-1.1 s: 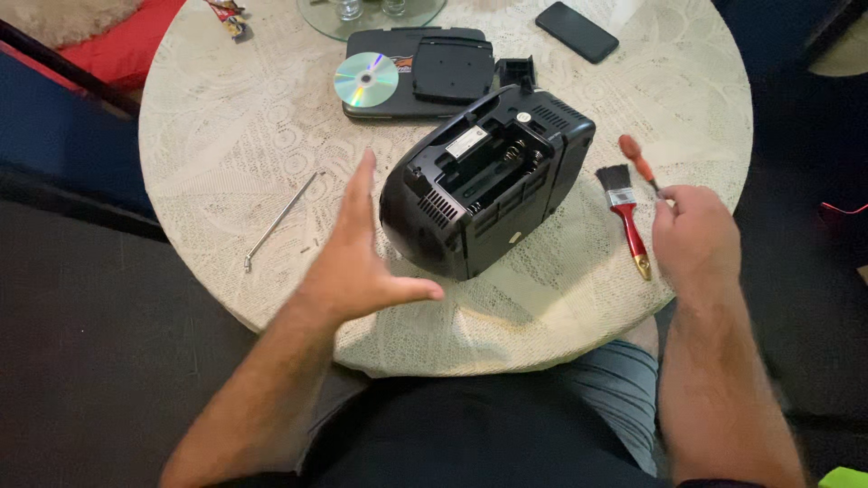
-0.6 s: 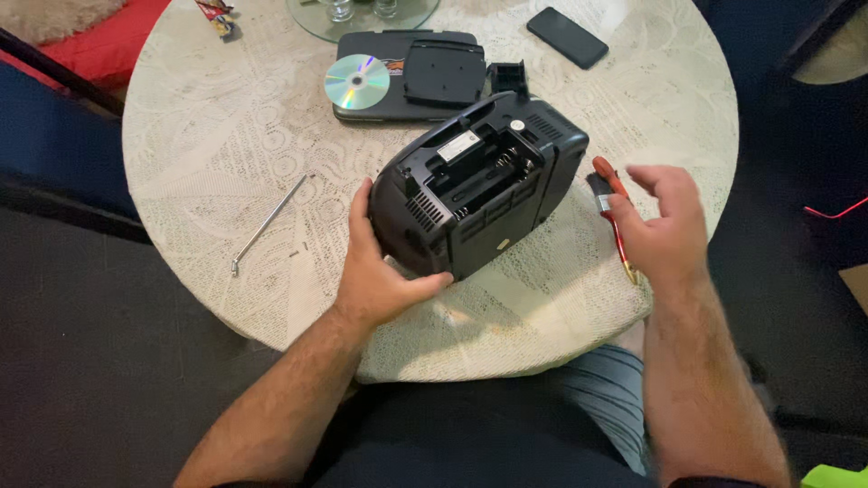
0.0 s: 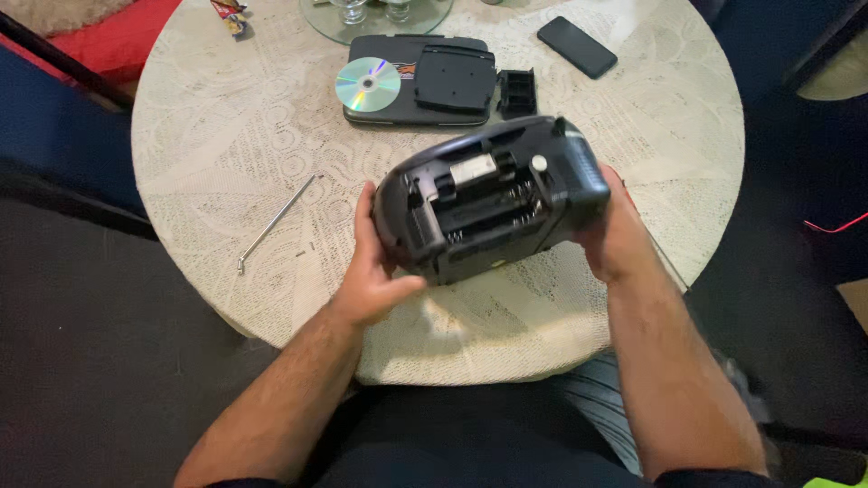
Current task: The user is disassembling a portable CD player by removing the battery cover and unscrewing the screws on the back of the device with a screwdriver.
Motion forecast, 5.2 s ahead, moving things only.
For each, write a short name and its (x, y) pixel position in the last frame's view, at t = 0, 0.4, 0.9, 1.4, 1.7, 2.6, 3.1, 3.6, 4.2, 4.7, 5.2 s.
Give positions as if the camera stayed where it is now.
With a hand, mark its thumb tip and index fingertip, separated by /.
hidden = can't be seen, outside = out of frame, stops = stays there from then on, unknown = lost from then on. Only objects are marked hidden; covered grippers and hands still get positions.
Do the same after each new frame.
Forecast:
black portable CD player: (488, 198) (516, 249) (502, 234) (494, 244) (497, 243) (495, 241) (494, 240) (493, 240) (494, 237) (492, 233) (490, 228)
left hand: (432, 287)/(375, 186) (380, 277)/(399, 187) (392, 252)/(393, 182) (378, 240)/(383, 201) (383, 245)/(388, 208) (377, 254)/(380, 218) (383, 254)/(377, 212) (386, 250)/(378, 207) (397, 247)/(386, 204) (399, 235)/(385, 189) (406, 238)/(385, 183)
right hand: (582, 175)/(565, 164) (647, 253)/(617, 198) (639, 257)/(603, 187) (603, 259)/(592, 200) (608, 267)/(601, 210) (616, 257)/(606, 217) (613, 258)/(611, 216) (612, 253)/(608, 216) (608, 249)/(612, 206) (622, 225)/(603, 182) (614, 225)/(586, 182)

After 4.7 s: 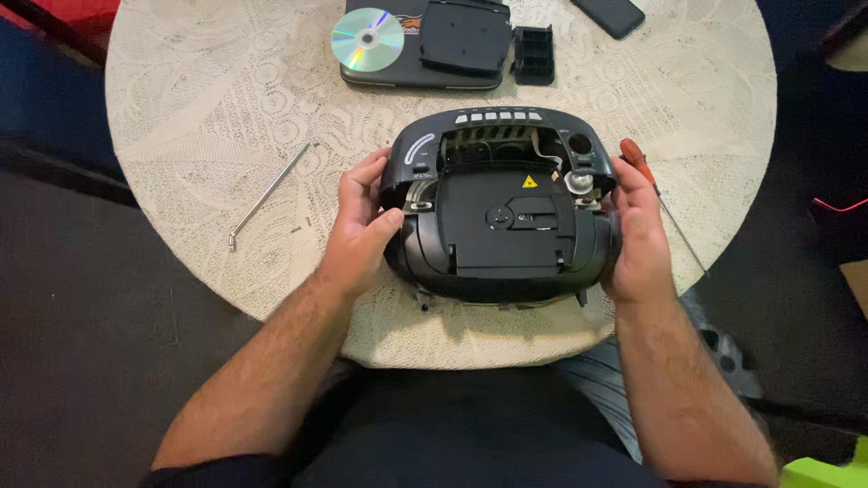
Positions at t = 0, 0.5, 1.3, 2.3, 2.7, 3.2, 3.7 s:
orange-handled screwdriver: (658, 194) (658, 194) (658, 194) (651, 184) (725, 164) (775, 373) (695, 198)
left hand: (398, 212)/(383, 162) (406, 216)/(383, 155) (451, 335)/(383, 208) (451, 287)/(396, 184) (447, 299)/(430, 219) (455, 290)/(431, 231) (446, 326)/(415, 232)
right hand: (642, 206)/(621, 157) (637, 207)/(604, 158) (635, 252)/(658, 223) (636, 195)/(640, 174) (711, 179)/(721, 135) (743, 393)/(748, 346) (644, 234)/(671, 203)

